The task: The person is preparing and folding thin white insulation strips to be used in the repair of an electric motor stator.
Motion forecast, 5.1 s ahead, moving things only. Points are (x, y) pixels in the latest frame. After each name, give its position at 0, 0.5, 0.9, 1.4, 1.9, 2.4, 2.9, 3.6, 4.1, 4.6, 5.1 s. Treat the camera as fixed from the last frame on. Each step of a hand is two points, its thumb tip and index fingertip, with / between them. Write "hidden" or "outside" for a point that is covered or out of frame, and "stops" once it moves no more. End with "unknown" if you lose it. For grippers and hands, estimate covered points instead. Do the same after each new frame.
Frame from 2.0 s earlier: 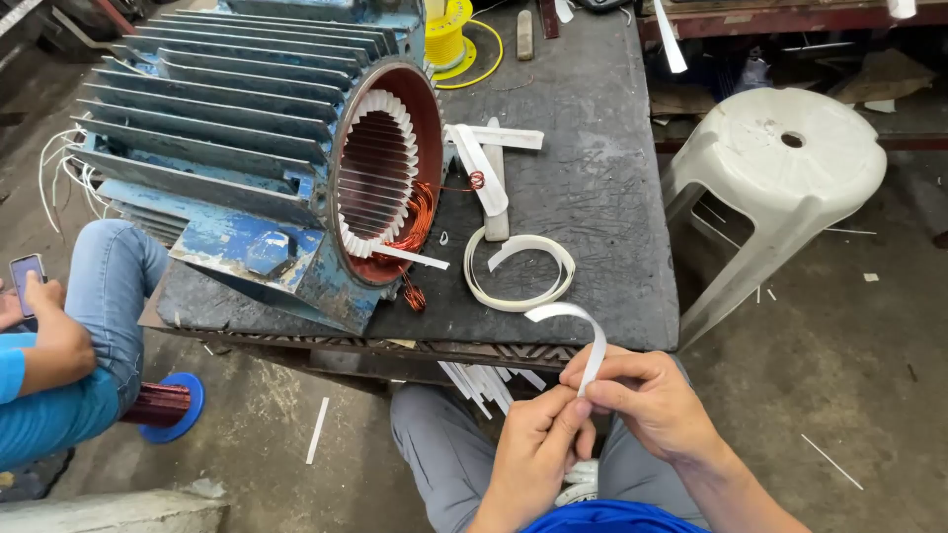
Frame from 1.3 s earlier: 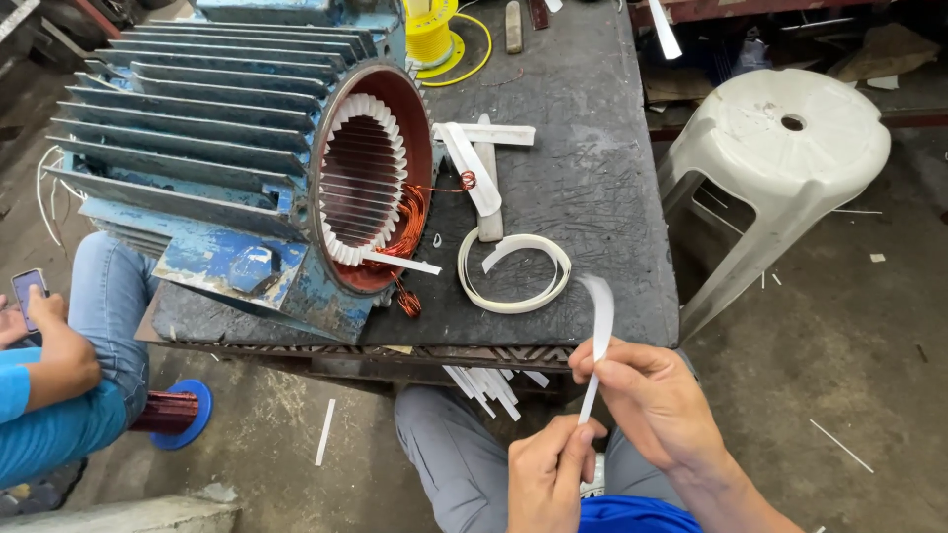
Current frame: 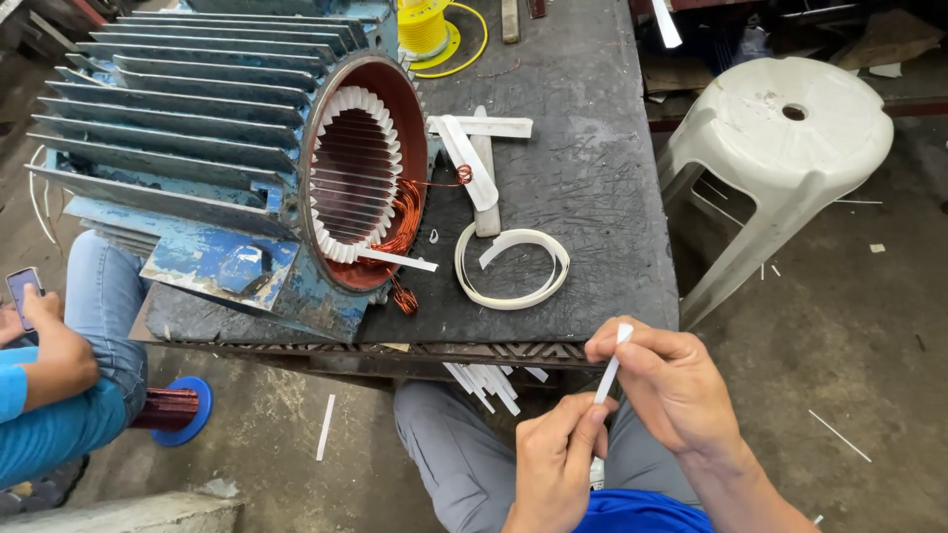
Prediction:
white insulation strip: (604, 388) (505, 400) (491, 387) hidden hidden hidden hidden hidden hidden hidden hidden
white insulation strip: hidden hidden hidden hidden (516, 237) (532, 222) (483, 447) (544, 459) (466, 443) (442, 462) (459, 457)
left hand: (598, 408)/(617, 408) (504, 432)/(527, 428) (422, 361)/(447, 351) (448, 407)/(458, 399) (463, 407)/(474, 405) (495, 408)/(503, 409) (460, 406)/(494, 391) (591, 444)/(581, 424) (561, 425)/(563, 428) (551, 422)/(564, 413) (551, 423)/(560, 429)
right hand: (620, 348)/(604, 348) (703, 352)/(688, 347) (521, 417)/(519, 434) (495, 427)/(495, 401) (529, 299)/(534, 299) (555, 281)/(552, 277) unknown

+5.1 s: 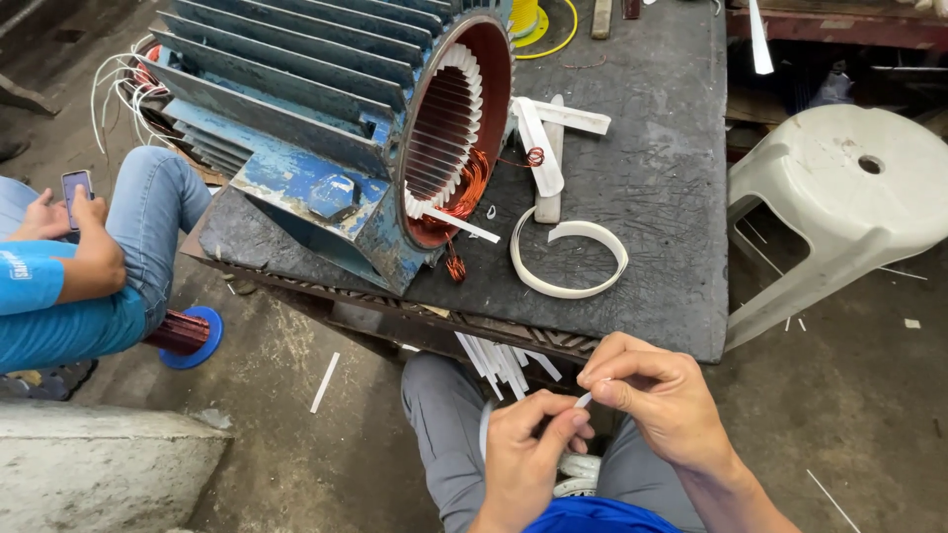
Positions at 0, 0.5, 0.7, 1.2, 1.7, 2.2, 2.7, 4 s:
white insulation strip: (487, 422) (476, 491) (480, 468) (482, 486) (491, 488) (494, 340) (535, 326) (642, 291)
left hand: (583, 409)/(590, 416) (575, 407)/(581, 415) (568, 403)/(576, 414) (573, 406)/(581, 423) (583, 429)/(594, 439) (603, 403)/(616, 397) (636, 394)/(642, 382) (610, 432)/(614, 446)
right hand: (592, 386)/(588, 386) (601, 372)/(598, 369) (593, 403)/(570, 354) (579, 397)/(575, 397) (626, 372)/(621, 375) (653, 406)/(631, 437) (619, 405)/(619, 418) (638, 382)/(637, 398)

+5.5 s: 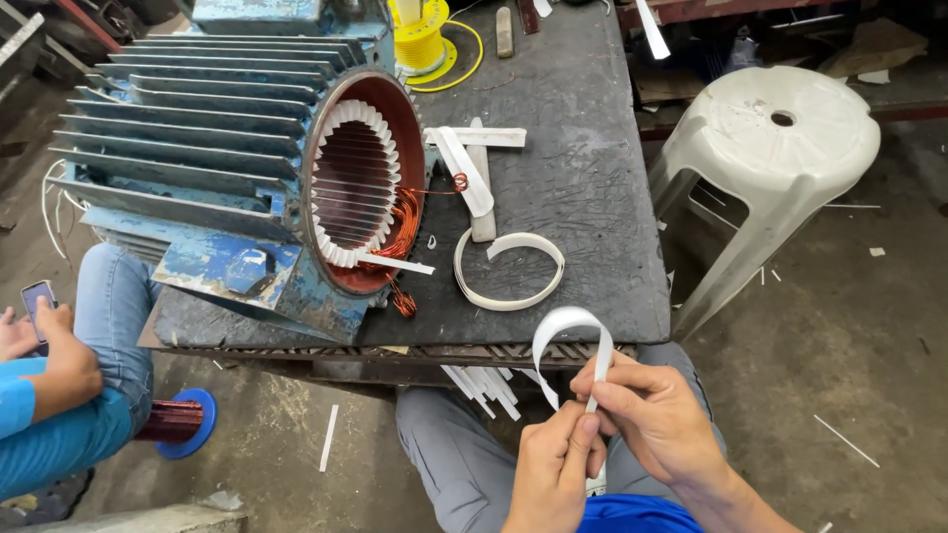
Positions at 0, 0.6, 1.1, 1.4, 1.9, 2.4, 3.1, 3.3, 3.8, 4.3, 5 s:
white insulation strip: (590, 320) (586, 319) (606, 332) (608, 342) (588, 354) (604, 349) (583, 381) (581, 387) (587, 372) (578, 395) (572, 409)
left hand: (592, 417)/(608, 439) (587, 417)/(594, 412) (586, 398)/(600, 424) (587, 418)/(605, 427) (577, 393)/(600, 407) (588, 402)/(600, 425) (577, 415)/(594, 441) (569, 410)/(586, 429) (576, 412)/(594, 434) (568, 430)/(586, 457) (564, 440)/(580, 475)
right hand: (595, 387)/(580, 392) (583, 375)/(577, 383) (590, 381)/(569, 380) (604, 370)/(585, 372) (590, 384)/(561, 371) (592, 370)/(574, 373) (572, 402)/(560, 407) (573, 410)/(556, 399) (580, 375)/(564, 379) (582, 366)/(568, 366) (576, 369)/(582, 378)

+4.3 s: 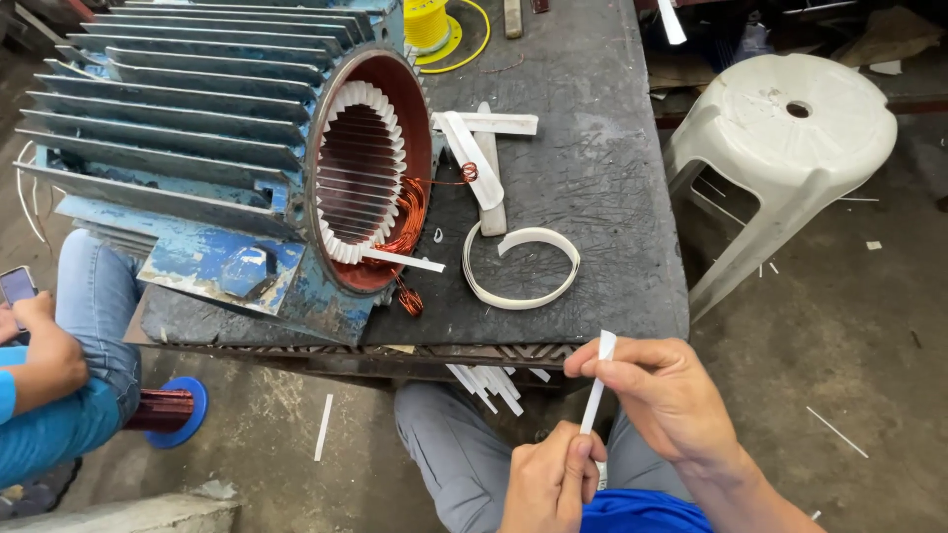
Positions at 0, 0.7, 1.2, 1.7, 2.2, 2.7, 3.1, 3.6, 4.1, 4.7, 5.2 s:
white insulation strip: (594, 400) (587, 414) (543, 416) (495, 381) hidden hidden hidden hidden hidden hidden hidden
bundle of folded white strips: (487, 383) (487, 383) (487, 383) (487, 383) (468, 375) (474, 386) (464, 386) (472, 400) stops
left hand: (584, 438)/(601, 464) (579, 447)/(594, 482) (539, 460)/(559, 478) (442, 355)/(456, 348) (447, 366)/(437, 357) (438, 352)/(431, 340) (460, 388)/(447, 376) (449, 402)/(447, 392) (453, 399)/(451, 391) (528, 436)/(530, 428) (550, 396)/(542, 365)
right hand: (599, 370)/(584, 370) (591, 372)/(598, 383) (701, 309)/(705, 325) (515, 393)/(518, 410) (490, 343)/(502, 314) (499, 363)/(503, 334) (488, 347)/(494, 323) (569, 359)/(558, 348) (552, 309)/(563, 303) (551, 302)/(568, 296) (545, 310)/(565, 298)

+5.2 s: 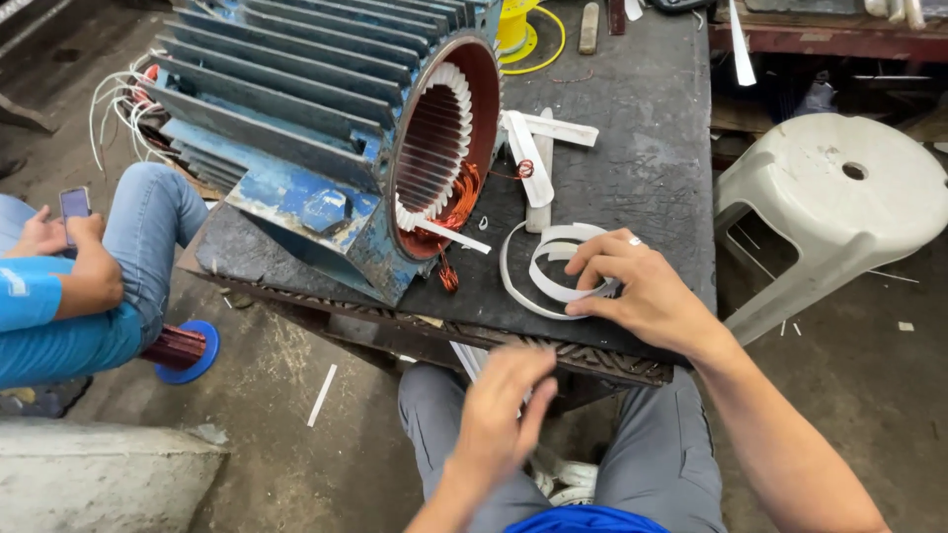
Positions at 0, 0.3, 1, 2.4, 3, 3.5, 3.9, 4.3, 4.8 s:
white insulation strip: (570, 259) (601, 212) (591, 425) (602, 429) (499, 436) (493, 469) (485, 476) (489, 479) (485, 500)
left hand: (558, 389)/(556, 358) (585, 348)/(566, 291) (560, 429)/(582, 436) (597, 439)/(629, 435) (613, 428)/(608, 398) (604, 423)/(610, 416) (616, 440)/(613, 420) (597, 429)/(613, 428) (588, 425)/(604, 435)
right hand: (567, 309)/(589, 302) (638, 238)/(628, 242) (591, 465)/(582, 462) (613, 397)/(601, 412) (615, 434)/(610, 404) (609, 417)/(607, 412) (608, 408)/(606, 408) (609, 405)/(609, 409) (600, 391)/(607, 398)

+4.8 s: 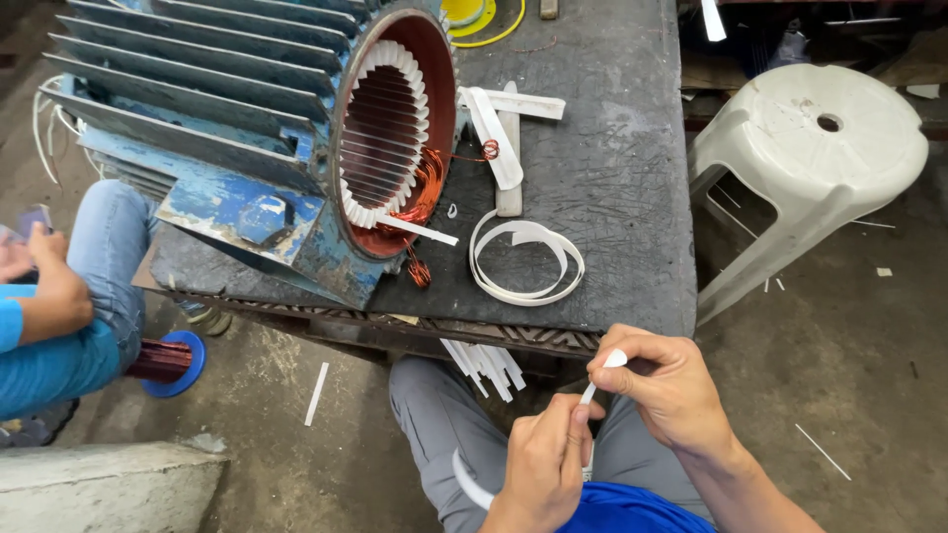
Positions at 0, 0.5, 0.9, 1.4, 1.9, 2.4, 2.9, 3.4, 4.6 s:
white insulation strip: (481, 496) (485, 490) (492, 497) (492, 510) (476, 333) (513, 309) (581, 333) (621, 293) (618, 309)
left hand: (580, 410)/(598, 417) (573, 409)/(574, 443) (587, 423)/(601, 439) (589, 440)/(599, 464) (578, 408)/(597, 391) (609, 383)/(621, 369) (610, 402)/(624, 415) (607, 415)/(615, 429) (594, 414)/(609, 419)
right hand: (591, 374)/(598, 380) (575, 405)/(570, 401) (598, 389)/(597, 392) (714, 314)/(696, 323) (603, 428)/(602, 456) (595, 400)/(591, 406) (615, 394)/(611, 401) (628, 380)/(617, 371) (612, 386)/(599, 385)

